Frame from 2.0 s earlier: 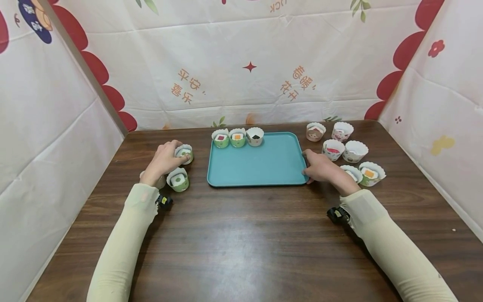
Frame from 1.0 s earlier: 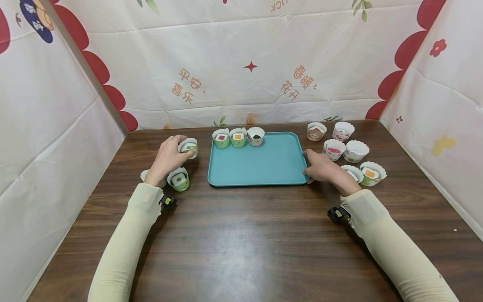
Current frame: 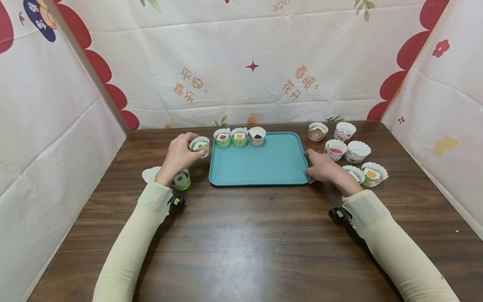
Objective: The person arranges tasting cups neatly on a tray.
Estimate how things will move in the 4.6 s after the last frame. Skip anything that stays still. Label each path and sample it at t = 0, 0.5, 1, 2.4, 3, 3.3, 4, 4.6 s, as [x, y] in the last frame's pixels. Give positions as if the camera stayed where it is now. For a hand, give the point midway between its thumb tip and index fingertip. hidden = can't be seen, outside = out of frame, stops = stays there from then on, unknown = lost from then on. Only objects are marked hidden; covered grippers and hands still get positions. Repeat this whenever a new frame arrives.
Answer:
pale patterned paper cup with green-topped sample: [200, 147] [209, 145] [220, 141] [258, 128] [273, 124] [277, 123] [277, 131] [276, 136]
left hand: [210, 143] [220, 142] [230, 138] [271, 124] [284, 122] [287, 121] [286, 129] [286, 134]

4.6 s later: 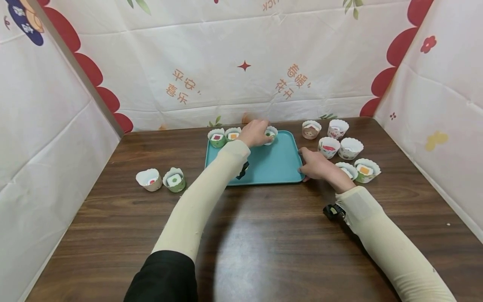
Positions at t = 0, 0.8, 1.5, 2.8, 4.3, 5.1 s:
left hand: [280, 133] [278, 134] [275, 123] [229, 138] [166, 168] [164, 177]

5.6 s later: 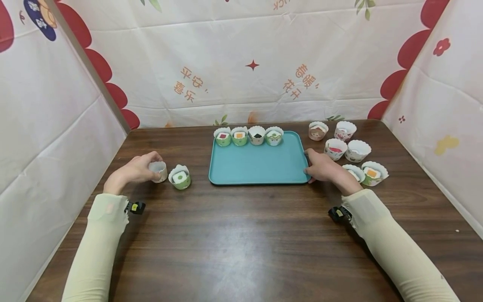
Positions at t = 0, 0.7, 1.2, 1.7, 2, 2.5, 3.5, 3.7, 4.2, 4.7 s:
white paper cup with red-topped sample: [158, 172] [166, 157] [171, 148] [182, 145] [191, 140] [211, 133] [221, 146] stops
left hand: [169, 170] [178, 154] [182, 144] [192, 140] [201, 136] [222, 128] [231, 142] stops

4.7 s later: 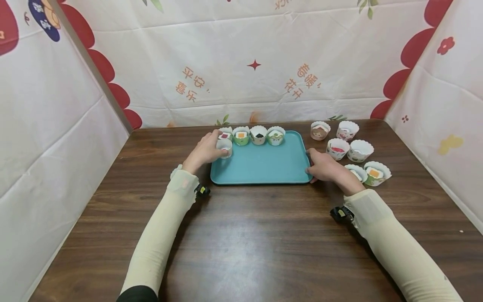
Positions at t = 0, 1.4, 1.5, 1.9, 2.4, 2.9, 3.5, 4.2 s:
green paper cup with green-topped sample: [181, 178] [181, 178] [181, 178] [181, 178] [181, 178] [182, 176] [185, 171] [187, 162]
left hand: [233, 142] [213, 149] [210, 153] [206, 162] [198, 174] [193, 176] [197, 170] [200, 161]

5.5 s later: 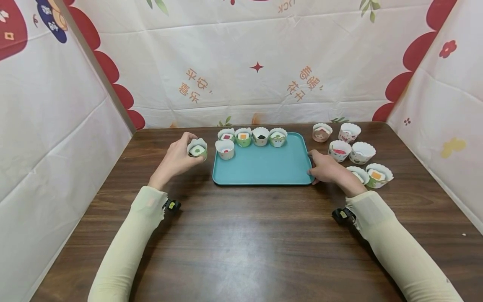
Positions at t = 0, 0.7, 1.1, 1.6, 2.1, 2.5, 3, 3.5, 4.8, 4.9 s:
green paper cup with green-topped sample: [198, 149] [210, 142] [222, 141] [234, 140] [241, 141] [243, 144] [244, 147] stops
left hand: [208, 148] [222, 140] [232, 137] [246, 136] [252, 138] [253, 141] stops

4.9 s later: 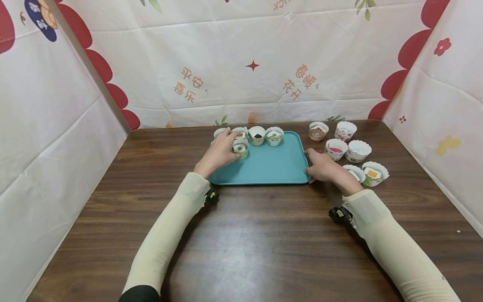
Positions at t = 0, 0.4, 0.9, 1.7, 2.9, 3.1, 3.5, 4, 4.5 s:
left hand: [250, 144] [243, 141] [229, 144] [217, 157] [221, 161] stops
right hand: [312, 160] [311, 161] [312, 161] [310, 160] [313, 152] [318, 149] [332, 143] [357, 143] [382, 159]

